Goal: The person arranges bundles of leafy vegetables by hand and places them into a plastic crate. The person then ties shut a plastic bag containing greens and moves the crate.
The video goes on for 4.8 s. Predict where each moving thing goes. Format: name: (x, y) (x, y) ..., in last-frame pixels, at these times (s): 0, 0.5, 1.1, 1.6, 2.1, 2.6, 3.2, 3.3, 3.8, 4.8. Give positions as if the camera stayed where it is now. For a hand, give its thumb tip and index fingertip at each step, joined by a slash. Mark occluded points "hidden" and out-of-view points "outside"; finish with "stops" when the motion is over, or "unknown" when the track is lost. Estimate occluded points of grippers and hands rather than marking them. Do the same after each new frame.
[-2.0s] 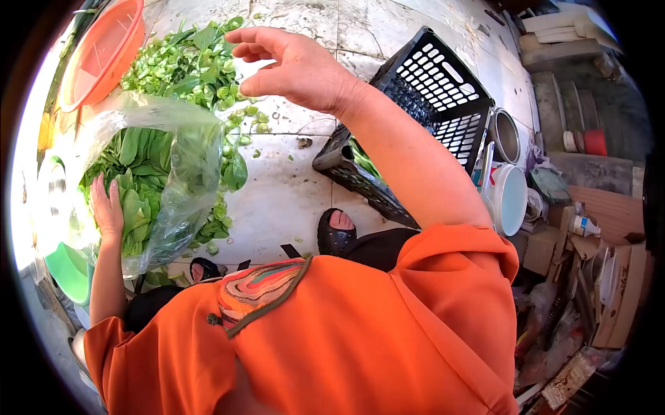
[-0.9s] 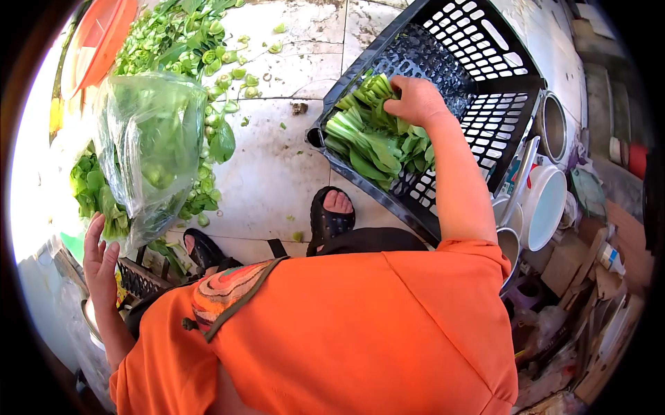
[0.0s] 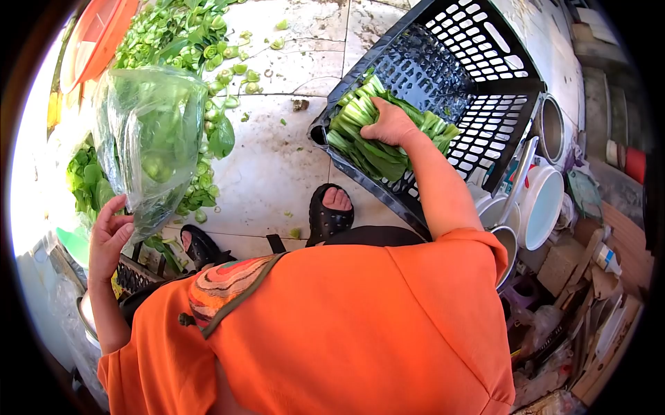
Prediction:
large bunch of bok choy bundles: (376, 129) (375, 129) (375, 131) (422, 122) (447, 168) (332, 137) (151, 138) (138, 145) (102, 158) (45, 260)
left hand: (129, 227)/(122, 196) (133, 231)/(126, 198) (134, 228)/(128, 195) (144, 215)/(145, 156) (375, 132)/(394, 88) (260, 177)/(288, 95) (137, 254)/(110, 89) (129, 261)/(89, 94) (115, 240)/(64, 110) (60, 243)/(39, 208)
right hand: (362, 133)/(373, 97) (353, 147)/(366, 105) (364, 143)/(372, 103) (412, 135)/(426, 81) (416, 254)/(438, 83) (290, 182)/(309, 76) (174, 228)/(128, 76) (173, 227)/(99, 92) (112, 270)/(86, 149) (133, 207)/(130, 191)

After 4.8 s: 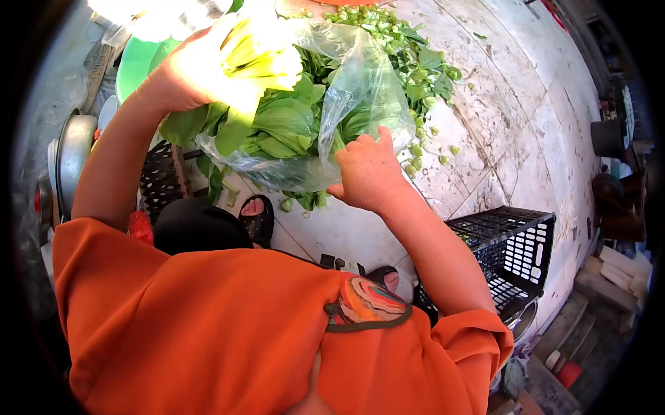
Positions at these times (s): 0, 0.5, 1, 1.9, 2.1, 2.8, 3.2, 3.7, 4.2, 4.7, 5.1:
clear plastic bag of greens: (312, 109) (329, 107) (314, 105) stops
large bunch of bok choy bundles: (241, 78) (315, 92) (326, 94) (315, 104) (336, 98) stops
bunch of tied bok choy bundles: hidden hidden hidden (463, 261) (460, 258) (444, 261) (443, 259) (447, 259) (507, 274) (521, 256) (484, 234)
left hand: (248, 91)/(263, 22) (323, 105)/(329, 61) (339, 111)/(343, 80) (336, 102)/(350, 55) (334, 100)/(363, 66) (342, 178)/(361, 147) (337, 182)/(352, 150) (340, 196)/(360, 166) (462, 261)/(484, 224) (509, 276)/(510, 234) (492, 244)/(488, 210)
right hand: (339, 178)/(345, 162) (484, 79)/(474, 70) (454, 84)/(448, 81) (485, 256)/(486, 254) (459, 247)/(475, 241) (438, 259)/(451, 240) (439, 259)/(453, 241) (443, 260)/(458, 242) (501, 273)/(515, 257) (520, 282)/(529, 231) (517, 249)/(513, 240)

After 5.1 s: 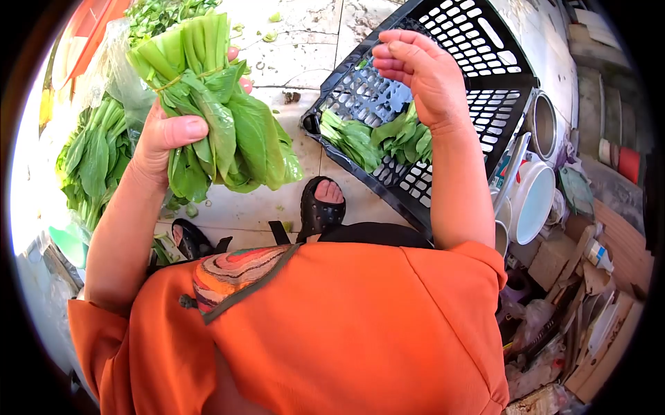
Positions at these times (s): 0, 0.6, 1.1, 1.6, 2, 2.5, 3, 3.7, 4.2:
clear plastic bag of greens: (112, 140) (112, 140) (112, 140) (112, 140) (112, 140) (129, 152) (126, 140) (130, 142) (136, 140)
bunch of tied bok choy bundles: (210, 109) (197, 108) (219, 125) (136, 163) (90, 215) hidden (63, 139) (94, 116) (95, 134)
small bok choy bundle: (355, 140) (348, 136) (376, 102) (49, 225) (50, 264) hidden (46, 168) hidden hidden
left hand: (201, 123)/(235, 58) (214, 146)/(208, 87) (223, 182)/(232, 107) (130, 271)/(105, 149) (90, 282)/(76, 204) unknown
right hand: (392, 42)/(380, 35) (343, 145)/(347, 137) (394, 104)/(380, 80) (158, 172)/(135, 108) (97, 215)/(84, 174) (79, 113)/(76, 91) (57, 78)/(67, 65) (67, 88)/(72, 69) (283, 44)/(288, 29)

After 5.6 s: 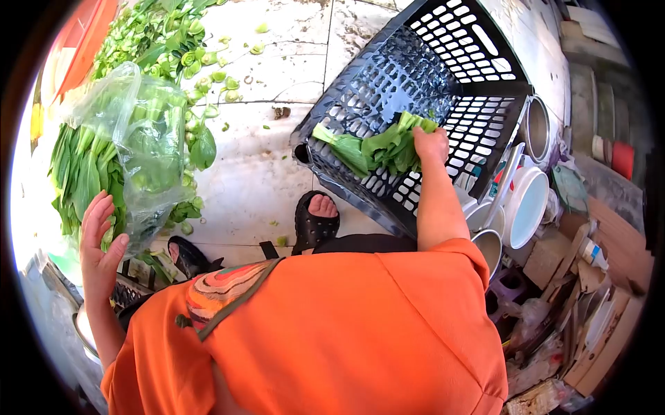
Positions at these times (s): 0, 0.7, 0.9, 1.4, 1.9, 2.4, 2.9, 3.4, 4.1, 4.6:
clear plastic bag of greens: (130, 161) (130, 161) (130, 161) (130, 161) (130, 161) (130, 161) (130, 161) (123, 157) (140, 147) (137, 153)
bunch of bok choy with yellowish leaves: (400, 143) (407, 141) (401, 137) (345, 135) (351, 131) (443, 81) (402, 81) (49, 260) (69, 224) (58, 240)
small bok choy bundle: (345, 148) (345, 148) (345, 148) (343, 147) (349, 138) (440, 88) (413, 88) (61, 245) (80, 225) (69, 244)
left hand: (122, 239)/(107, 199) (118, 235)/(109, 197) (117, 239)/(107, 201) (126, 247)/(117, 213) (129, 248)/(122, 210) (128, 251)/(119, 210) (76, 257)/(62, 225) (43, 207)/(34, 197) (48, 193)/(51, 190) (58, 202)/(56, 199)
right hand: (416, 130)/(437, 132) (403, 133)/(431, 123) (394, 129)/(421, 100) (334, 150)/(350, 95) (350, 143)/(361, 92) (442, 80)/(511, 53) (426, 74)/(480, 38) (66, 237)/(44, 136) (73, 210)/(60, 167) (70, 225)/(54, 194)

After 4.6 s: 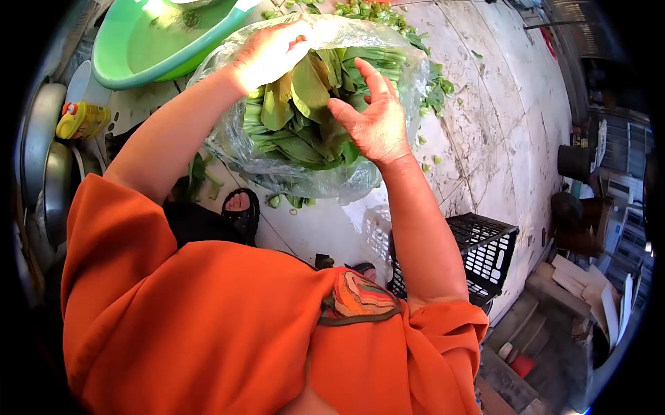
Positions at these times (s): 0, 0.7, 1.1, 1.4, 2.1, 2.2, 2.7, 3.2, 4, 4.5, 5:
left hand: (307, 45)/(307, 40) (327, 18)/(354, 13) (362, 0)/(355, 6) (344, 11)/(348, 7) (337, 65)/(347, 46) (337, 93)/(340, 69) (364, 125)/(359, 114) (349, 86)/(352, 96) (324, 94)/(337, 92) (333, 91)/(339, 91) (347, 93)/(351, 93)
right hand: (334, 105)/(359, 64) (340, 204)/(363, 194) (366, 217)/(371, 217) (392, 178)/(396, 171) (371, 59)/(366, 60) (376, 60)/(367, 57) (369, 64)/(358, 65) (393, 84)/(384, 80) (360, 133)/(363, 108) (355, 114)/(348, 116) (359, 111)/(348, 106)

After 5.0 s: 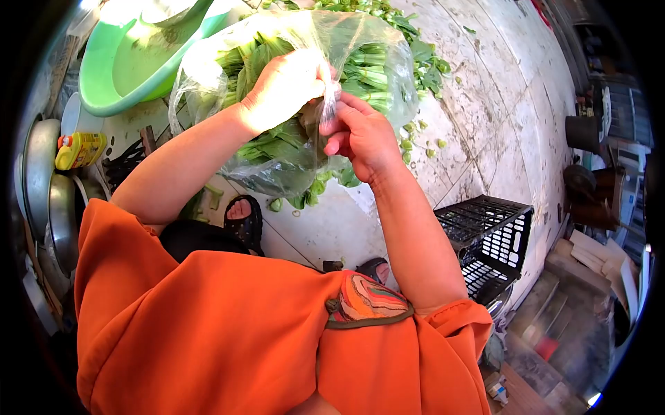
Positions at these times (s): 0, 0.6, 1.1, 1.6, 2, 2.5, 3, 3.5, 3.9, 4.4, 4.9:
left hand: (322, 85)/(326, 84) (327, 61)/(328, 76) (296, 56)/(307, 52) (279, 51)/(290, 49) (289, 33)/(310, 22) (280, 33)/(285, 34) (351, 52)/(346, 68) (334, 86)/(331, 78) (321, 67)/(322, 69) (335, 75)/(341, 72) (318, 68)/(330, 65)
right hand: (338, 103)/(328, 99) (363, 81)/(364, 80) (357, 106)/(360, 101) (345, 133)/(342, 132) (367, 132)/(356, 140) (337, 146)/(334, 153) (358, 132)/(353, 138) (331, 101)/(340, 74) (341, 92)/(346, 89) (342, 85)/(347, 75) (332, 80)/(338, 83)

